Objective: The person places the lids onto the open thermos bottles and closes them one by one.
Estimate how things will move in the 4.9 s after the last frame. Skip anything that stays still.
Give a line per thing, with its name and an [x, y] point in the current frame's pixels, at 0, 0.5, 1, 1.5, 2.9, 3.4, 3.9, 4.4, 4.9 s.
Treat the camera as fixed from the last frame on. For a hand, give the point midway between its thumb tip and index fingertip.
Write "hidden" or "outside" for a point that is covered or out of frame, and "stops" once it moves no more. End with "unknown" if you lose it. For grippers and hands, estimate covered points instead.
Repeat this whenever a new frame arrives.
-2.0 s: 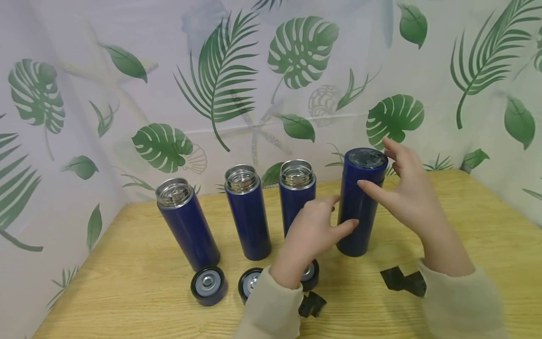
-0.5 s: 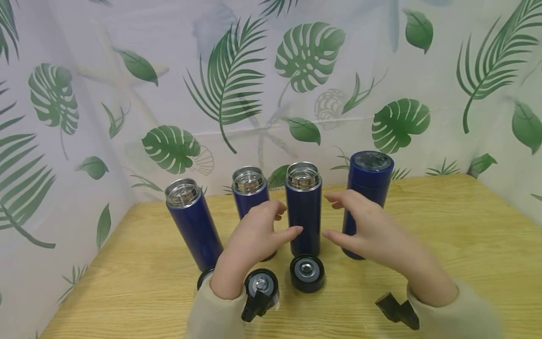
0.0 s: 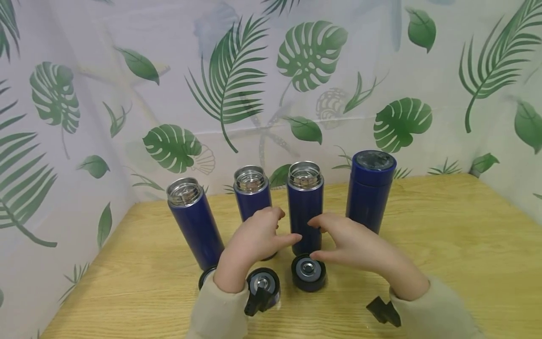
blue thermos bottle: [306, 211] [306, 211] [306, 211] [306, 211] [305, 212] [308, 220] [308, 234] [308, 238] [308, 238]
blue and black thermos lid: [309, 273] [309, 273] [307, 273] [305, 279] [320, 261] [345, 234] [349, 194] [351, 184] [352, 178]
left hand: [298, 221] [300, 222] [300, 220] [299, 211] [305, 200] [311, 207] [313, 216] [312, 210] [313, 211]
right hand: [316, 236] [308, 249] [310, 262] [310, 268] [322, 254] [338, 230] [346, 194] [343, 179] [350, 174]

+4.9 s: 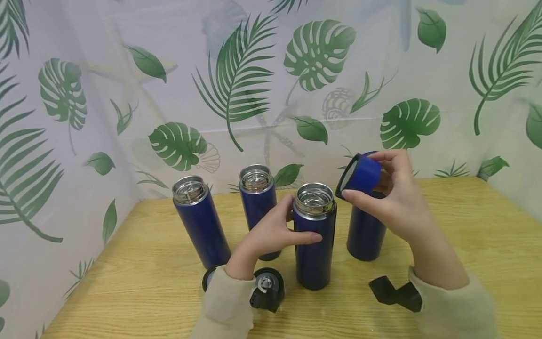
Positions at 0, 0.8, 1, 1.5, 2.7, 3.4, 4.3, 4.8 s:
blue and black thermos lid: [360, 179] [329, 188] [324, 193] [321, 194] [320, 200] stops
right hand: [357, 175] [328, 184] [324, 188] [318, 193] [319, 200] stops

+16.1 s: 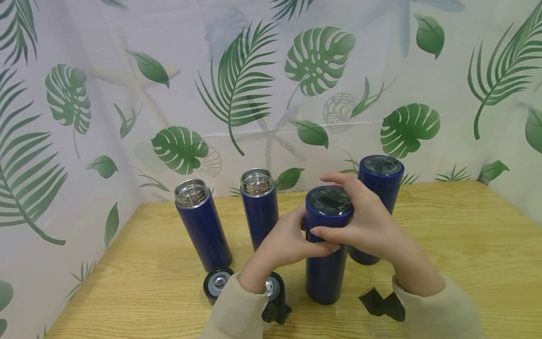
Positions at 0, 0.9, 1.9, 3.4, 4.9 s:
blue thermos bottle: [326, 256] [327, 252] [327, 250] [327, 254] [316, 221]
blue and black thermos lid: [329, 208] [330, 205] [329, 204] [330, 208] [316, 178]
left hand: [336, 224] [336, 220] [336, 221] [334, 223] [313, 196]
right hand: [322, 202] [330, 197] [331, 194] [332, 196] [351, 178]

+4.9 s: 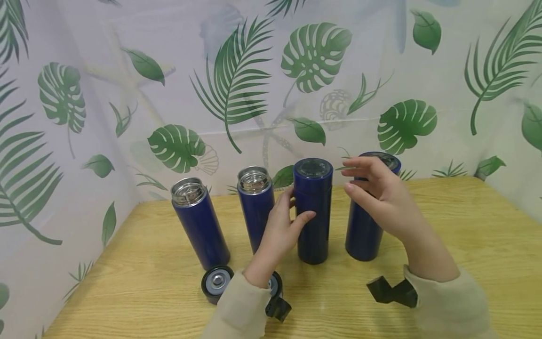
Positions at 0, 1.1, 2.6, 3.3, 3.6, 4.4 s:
left hand: [310, 193] [304, 195] [268, 187] [258, 178] [256, 180] [266, 192]
right hand: [348, 175] [339, 182] [316, 176] [297, 184] [285, 197] [275, 243]

